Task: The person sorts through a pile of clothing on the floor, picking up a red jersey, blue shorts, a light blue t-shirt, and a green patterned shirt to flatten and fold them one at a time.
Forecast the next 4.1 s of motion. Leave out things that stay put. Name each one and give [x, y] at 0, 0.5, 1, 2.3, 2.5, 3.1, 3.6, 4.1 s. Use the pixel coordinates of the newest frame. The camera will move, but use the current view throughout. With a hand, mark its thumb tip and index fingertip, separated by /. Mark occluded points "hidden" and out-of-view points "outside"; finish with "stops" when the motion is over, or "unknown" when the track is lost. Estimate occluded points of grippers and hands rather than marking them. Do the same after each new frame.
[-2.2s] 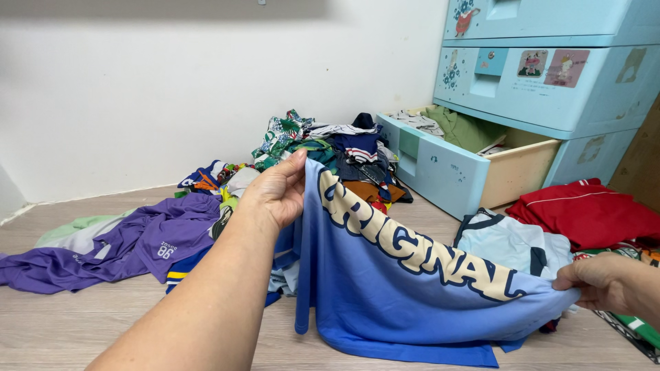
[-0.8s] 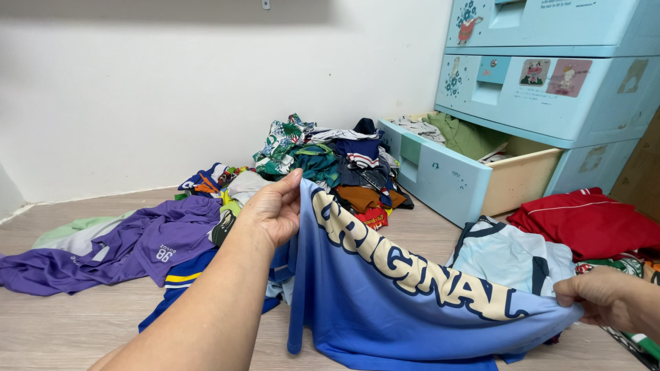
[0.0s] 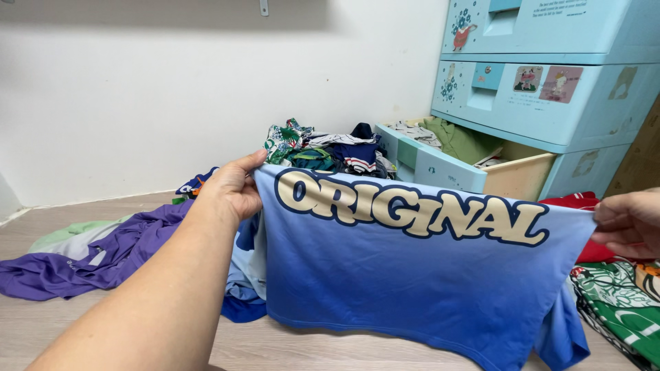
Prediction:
blue gradient printed t-shirt: [407, 258] [406, 259] [434, 233] [435, 239] [444, 194] [433, 304] [424, 315] [429, 314]
left hand: [262, 150]/[269, 154] [268, 159]/[274, 164] [265, 153]/[269, 147] [294, 135]/[298, 136] [293, 115]/[293, 99] [301, 304]/[313, 302] [331, 256]/[327, 259] [341, 263]/[333, 262]
right hand: [597, 218]/[595, 223] [580, 197]/[578, 196] [616, 157]/[611, 155] [622, 165]/[629, 151] [631, 133]/[640, 113] [596, 347]/[573, 331] [520, 263]/[516, 253] [573, 267]/[583, 266]

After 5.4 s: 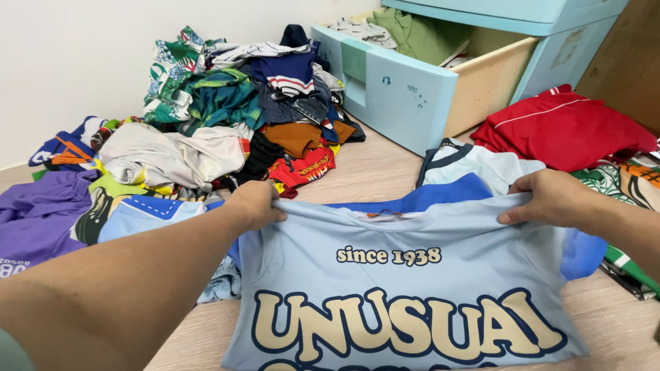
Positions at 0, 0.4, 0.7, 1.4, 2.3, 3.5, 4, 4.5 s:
blue gradient printed t-shirt: [402, 283] [420, 293] [424, 289] [395, 274] [389, 282] [349, 289] hidden hidden
blue gradient shorts: [155, 218] [155, 218] [155, 218] [155, 218] [155, 218] [156, 238] [176, 110] [301, 144]
left hand: [282, 219]/[274, 201] [281, 194]/[290, 187] [264, 189]/[275, 179] [290, 261]/[275, 241] [311, 292]/[300, 254] [185, 236]/[144, 228] outside outside
right hand: [504, 222]/[513, 200] [539, 203]/[516, 187] [537, 166]/[519, 152] [456, 245]/[497, 237] [459, 209]/[466, 195] [414, 209]/[408, 195] [286, 133]/[291, 81] outside

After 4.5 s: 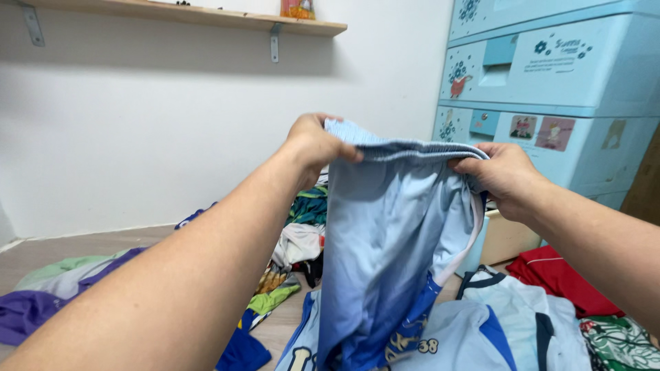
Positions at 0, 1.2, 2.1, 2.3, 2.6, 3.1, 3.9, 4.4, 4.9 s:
blue gradient printed t-shirt: [464, 340] [464, 340] [464, 340] [464, 340] [464, 340] [464, 340] [387, 300] [378, 362] [409, 362]
blue gradient shorts: [392, 247] [435, 273] [435, 243] [408, 259] [385, 299] [397, 354] [357, 354] outside hidden
left hand: [361, 154]/[351, 127] [430, 114]/[448, 143] [360, 267]/[361, 266] [335, 249]/[340, 249] [326, 231]/[317, 220] [312, 338]/[293, 334] [270, 339]/[262, 339] [426, 332]/[416, 324] [391, 340]/[382, 331]
right hand: [455, 167]/[449, 162] [443, 125]/[447, 135] [527, 98]/[507, 100] [521, 156]/[508, 151] [512, 269]/[505, 266] outside outside/[406, 353] [438, 322]/[429, 331] [440, 360]/[444, 315]

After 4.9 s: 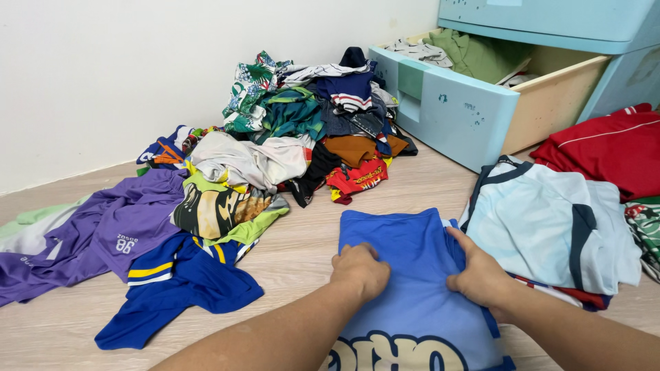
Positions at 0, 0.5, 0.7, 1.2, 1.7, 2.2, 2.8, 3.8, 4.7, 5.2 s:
blue gradient printed t-shirt: [407, 294] [398, 297] [392, 297] [373, 301] [388, 305] [409, 269] [410, 283] [538, 218] [535, 211] [535, 211]
blue gradient shorts: hidden hidden hidden hidden hidden hidden hidden [473, 188] [460, 193] [460, 193]
left hand: [384, 266]/[373, 256] [356, 293]/[325, 268] [354, 292]/[336, 290] [343, 296]/[336, 304] [399, 213]/[399, 238] [345, 246]/[372, 269] [372, 280]/[379, 284] [477, 217]/[464, 203] [330, 185]/[330, 174] [332, 150]/[318, 143]
right hand: [444, 282]/[448, 228] [444, 304]/[459, 295] [438, 311]/[447, 300] [409, 266]/[400, 288] [390, 258]/[384, 253] [337, 291]/[335, 266] [455, 291]/[442, 281] [550, 222]/[569, 180] [392, 230]/[381, 210] [388, 244]/[375, 223]

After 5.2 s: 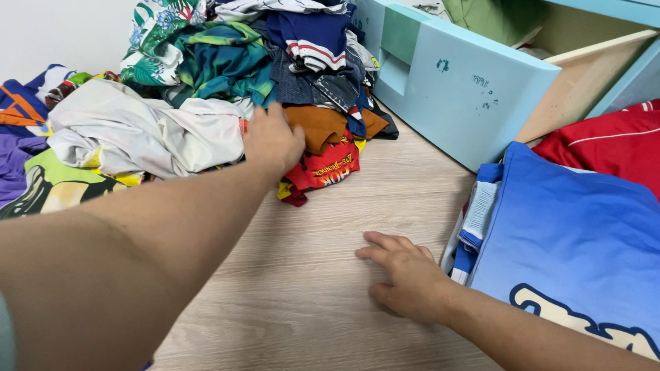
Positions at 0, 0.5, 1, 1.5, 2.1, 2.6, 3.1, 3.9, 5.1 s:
green tie-dye patterned pants: [225, 64] [224, 69] [228, 61] [203, 92] [305, 267] [300, 266] outside hidden hidden
left hand: [302, 132]/[283, 118] [252, 105]/[248, 102] [280, 113]/[255, 80] [260, 170]/[245, 155] [316, 159]/[299, 154] [265, 172]/[265, 178] outside outside unknown
right hand: [378, 294]/[359, 252] [382, 313]/[364, 267] [389, 284]/[386, 267] [381, 253]/[371, 248] [403, 307]/[371, 273] [455, 365]/[428, 348] [561, 343]/[482, 357] unknown

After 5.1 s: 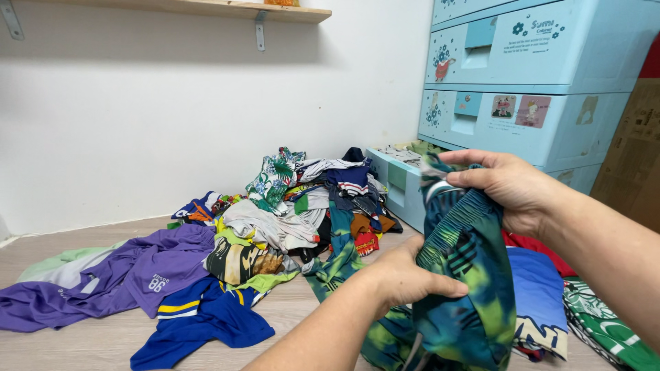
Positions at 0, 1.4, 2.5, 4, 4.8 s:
green tie-dye patterned pants: [464, 278] [405, 240] [408, 256] [443, 278] [416, 278]
left hand: [460, 292]/[439, 254] [339, 139]/[329, 132] [352, 141]/[357, 155] [435, 212]/[432, 176] [400, 181]/[408, 166]
right hand: [452, 177]/[440, 162] [533, 148]/[508, 152] [507, 126]/[496, 138] [503, 153]/[490, 142] [480, 223]/[468, 215]

